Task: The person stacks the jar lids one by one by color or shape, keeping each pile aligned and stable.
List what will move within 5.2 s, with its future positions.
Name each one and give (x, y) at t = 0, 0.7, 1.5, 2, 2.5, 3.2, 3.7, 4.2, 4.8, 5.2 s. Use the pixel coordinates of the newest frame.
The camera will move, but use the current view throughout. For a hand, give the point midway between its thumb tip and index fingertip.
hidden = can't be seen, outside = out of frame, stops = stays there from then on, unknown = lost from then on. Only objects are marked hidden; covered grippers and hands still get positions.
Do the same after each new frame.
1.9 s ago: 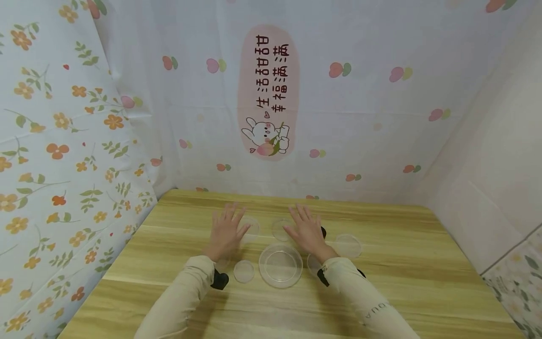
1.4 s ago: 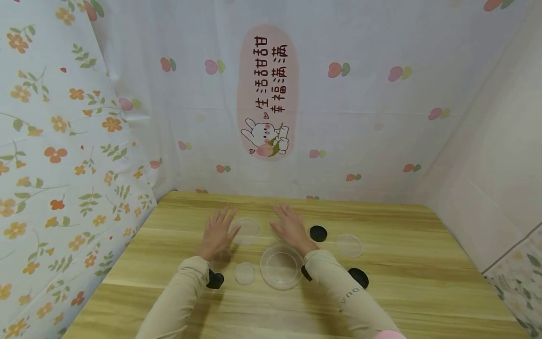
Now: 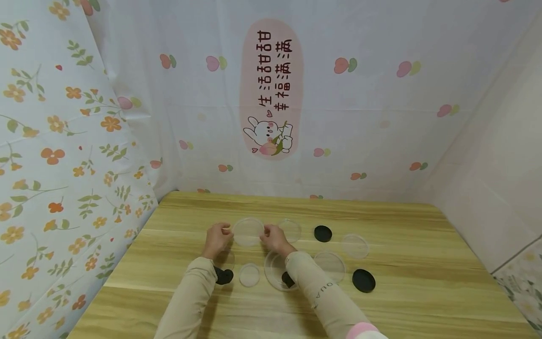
large clear plastic lid: (249, 232) (247, 234) (248, 239) (248, 239) (253, 229) (273, 226) (285, 234) (289, 249) (287, 260) (287, 263)
left hand: (233, 230) (234, 237) (234, 242) (235, 240) (239, 228) (258, 224) (271, 234) (276, 240) (273, 252) (274, 254)
right hand: (264, 236) (264, 236) (265, 235) (265, 234) (267, 220) (288, 217) (301, 225) (306, 239) (302, 249) (302, 252)

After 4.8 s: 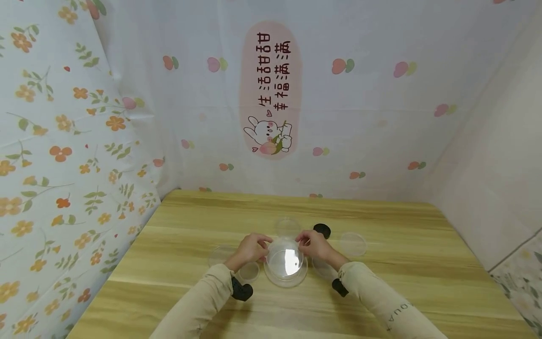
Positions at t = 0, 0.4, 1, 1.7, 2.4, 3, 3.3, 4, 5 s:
left hand: (273, 249) (273, 251) (274, 253) (275, 255) (277, 253) (283, 242) (292, 244) (318, 252) (320, 257)
right hand: (301, 246) (301, 249) (300, 250) (300, 252) (301, 251) (313, 245) (324, 241) (342, 243) (340, 254)

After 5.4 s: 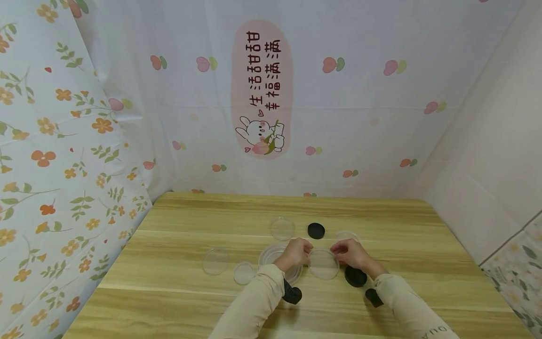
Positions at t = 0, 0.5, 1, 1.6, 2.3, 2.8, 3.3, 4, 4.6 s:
medium clear plastic lid: (324, 264) (327, 264) (327, 264) (326, 258) (314, 248) (299, 246) (287, 245) (281, 258) (282, 264)
left hand: (314, 257) (317, 257) (316, 257) (318, 249) (306, 236) (290, 235) (280, 234) (274, 248) (271, 256)
right hand: (335, 255) (338, 256) (339, 256) (339, 247) (327, 238) (313, 237) (303, 236) (293, 246) (293, 252)

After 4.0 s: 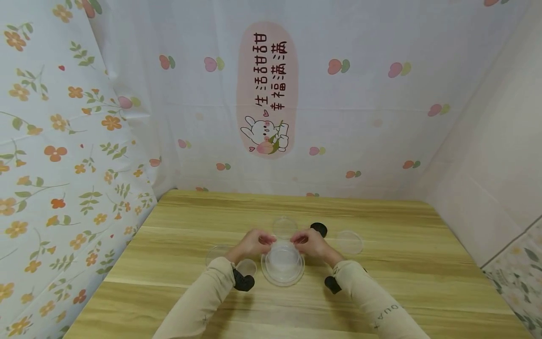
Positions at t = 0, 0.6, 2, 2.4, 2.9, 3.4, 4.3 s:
left hand: (277, 246) (274, 254) (274, 252) (275, 251) (276, 247) (277, 234) (280, 231)
right hand: (296, 245) (296, 251) (296, 249) (296, 249) (296, 247) (300, 233) (299, 228)

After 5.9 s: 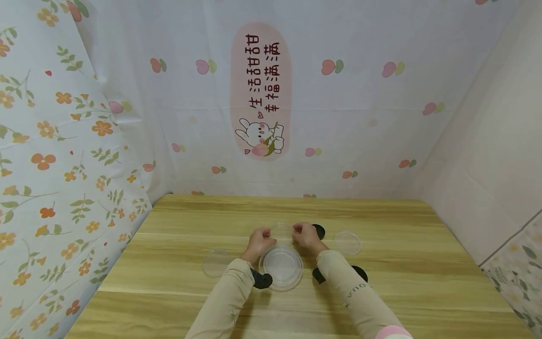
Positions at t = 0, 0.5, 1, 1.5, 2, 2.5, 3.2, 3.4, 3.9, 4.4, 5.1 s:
small transparent lid: (282, 234) (281, 229) (283, 228) (283, 236) (284, 247) (283, 256) (282, 261) (282, 262) stops
left hand: (276, 235) (275, 228) (273, 227) (274, 233) (276, 242) (275, 248) (273, 253) stops
right hand: (296, 232) (296, 226) (295, 224) (297, 231) (299, 240) (297, 249) (295, 254) stops

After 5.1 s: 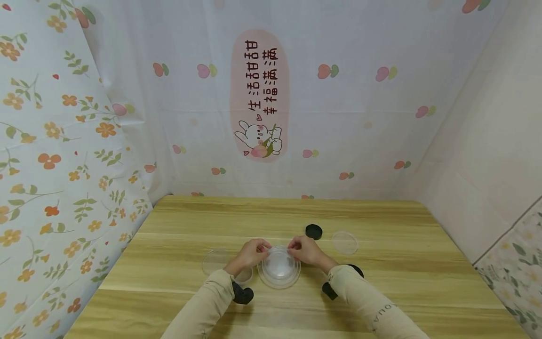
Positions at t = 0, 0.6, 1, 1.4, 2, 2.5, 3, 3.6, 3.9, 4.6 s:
small frosted clear lid: (214, 263) (214, 263) (214, 263) (214, 263) (214, 263) (214, 263) (216, 262) (217, 263) (218, 262) (227, 246)
left hand: (273, 252) (269, 251) (259, 245) (245, 241) (222, 239) (211, 246) (210, 253) (210, 258) (210, 256) (218, 239)
right hand: (291, 252) (292, 250) (284, 244) (271, 241) (250, 239) (236, 244) (230, 253) (229, 256) (230, 255) (241, 240)

